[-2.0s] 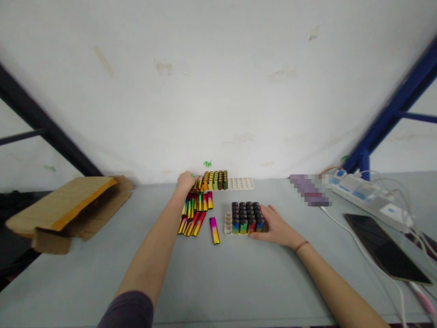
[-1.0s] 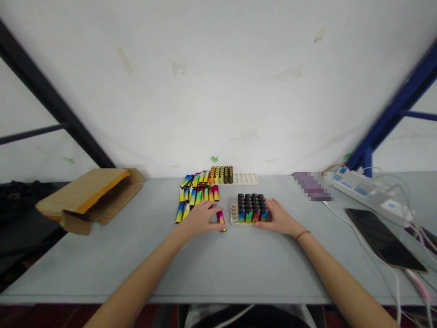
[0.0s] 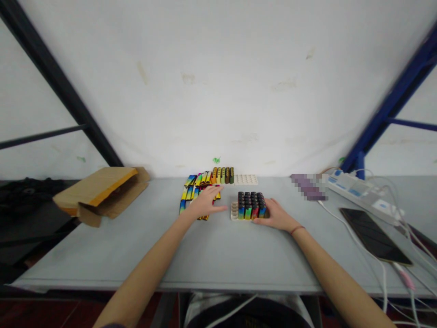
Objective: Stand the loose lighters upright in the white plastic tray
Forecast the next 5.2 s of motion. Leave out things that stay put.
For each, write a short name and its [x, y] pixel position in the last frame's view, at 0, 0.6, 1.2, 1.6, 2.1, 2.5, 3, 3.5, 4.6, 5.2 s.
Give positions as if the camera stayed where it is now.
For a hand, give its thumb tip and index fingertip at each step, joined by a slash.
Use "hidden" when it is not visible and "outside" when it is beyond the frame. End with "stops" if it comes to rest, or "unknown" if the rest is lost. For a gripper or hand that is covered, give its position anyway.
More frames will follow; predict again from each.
bunch of rainbow lighters: [241, 205] [236, 202] [237, 199] [236, 198] [192, 182] [193, 191] [190, 190] [185, 191] stops
left hand: [226, 208]/[226, 189] [243, 207]/[239, 195] [242, 204]/[238, 190] [240, 204]/[237, 191] [197, 181]/[190, 177] [197, 188]/[189, 183] [195, 184]/[189, 183] [190, 188]/[187, 184] [252, 216]/[245, 192] [249, 208]/[245, 199]

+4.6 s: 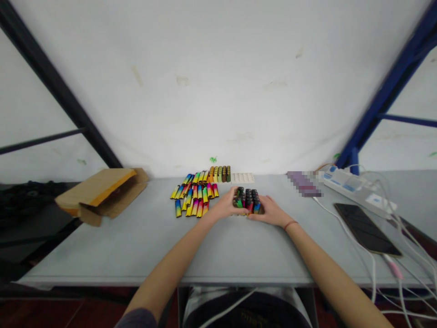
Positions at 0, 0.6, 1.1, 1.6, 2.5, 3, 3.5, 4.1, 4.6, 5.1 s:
bunch of rainbow lighters: [240, 198] [237, 199] [234, 196] [197, 201] [196, 201] [196, 203] [196, 211] [195, 211] [195, 209] [192, 207]
left hand: [247, 213]/[241, 191] [244, 205]/[241, 197] [241, 196]/[236, 190] [200, 204]/[195, 201] [204, 196]/[193, 189] [199, 200]/[195, 190] [191, 202]/[193, 193] [203, 223]/[204, 206] [209, 217]/[211, 200] [256, 215]/[250, 193]

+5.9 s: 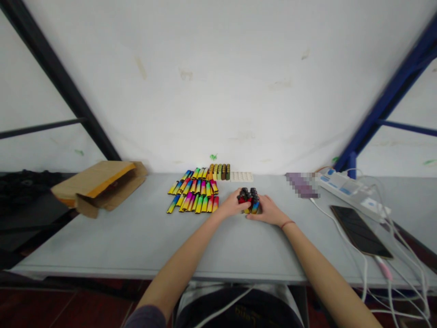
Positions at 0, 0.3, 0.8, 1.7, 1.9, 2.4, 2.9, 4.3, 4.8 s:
bunch of rainbow lighters: [244, 198] [245, 198] [244, 195] [197, 184] [193, 186] stops
left hand: [248, 203]/[246, 197] [250, 208]/[248, 196] [249, 202]/[245, 192] [203, 182]/[191, 177] [200, 180]/[189, 177] [195, 178]/[187, 178] [196, 184]/[193, 179] [255, 198]/[251, 196] [253, 198]/[250, 198]

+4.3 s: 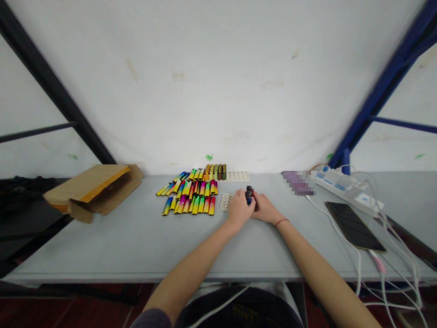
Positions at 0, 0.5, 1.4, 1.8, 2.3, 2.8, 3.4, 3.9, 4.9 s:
bunch of rainbow lighters: [249, 198] [247, 198] [237, 187] [196, 195] [195, 197] [191, 198] [192, 204] [192, 204] hidden
magenta and yellow lighter: hidden hidden [248, 196] [248, 196] [248, 196] [248, 196] [246, 194] [244, 190] [223, 187]
left hand: [251, 198]/[247, 196] [249, 198]/[246, 198] [239, 185]/[236, 183] [204, 197]/[196, 195] [202, 191]/[196, 187] [195, 189]/[196, 188] [251, 196]/[244, 194] [249, 191]/[244, 191] [224, 187]/[222, 187]

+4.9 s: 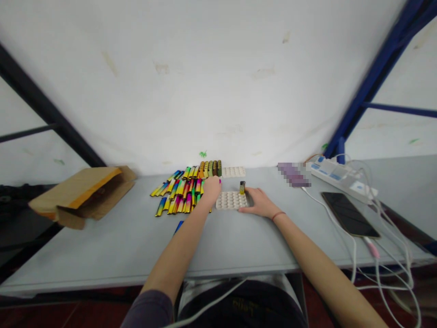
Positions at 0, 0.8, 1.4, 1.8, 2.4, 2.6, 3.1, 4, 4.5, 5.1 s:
white plastic tray: [233, 200] [233, 200] [233, 200] [233, 200] [232, 199] [246, 193] [259, 183] [254, 169] [255, 171] hidden
blue and yellow lighter: [242, 188] [243, 187] [177, 177] [179, 176] hidden hidden hidden hidden hidden hidden
blue and yellow lighter: [178, 230] [178, 230] [178, 230] [178, 230] [176, 231] [169, 193] [178, 175] hidden hidden hidden
left hand: [219, 183]/[218, 184] [247, 189]/[246, 188] [179, 173]/[176, 173] [179, 172]/[179, 175] [181, 231]/[184, 225] [176, 197]/[175, 193] [182, 172]/[180, 174] [242, 204]/[243, 193] [243, 207]/[241, 197] [242, 208]/[241, 198]
right hand: [239, 210]/[240, 191] [239, 209]/[240, 193] [240, 208]/[240, 191] [241, 208]/[241, 191] [243, 207]/[240, 196] [254, 200]/[252, 191] [266, 189]/[266, 186] [251, 185]/[254, 176] [241, 199]/[240, 190] unknown

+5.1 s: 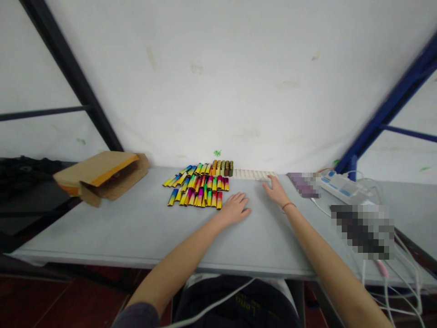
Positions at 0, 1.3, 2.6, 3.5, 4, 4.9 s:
red and yellow lighter: [219, 200] [229, 200] [230, 193] [226, 189] [257, 184] [266, 189]
left hand: [250, 210]/[249, 200] [229, 200]/[226, 202] [227, 180]/[231, 193] [221, 178]/[227, 189] [258, 182]/[258, 182] [267, 189]/[267, 192]

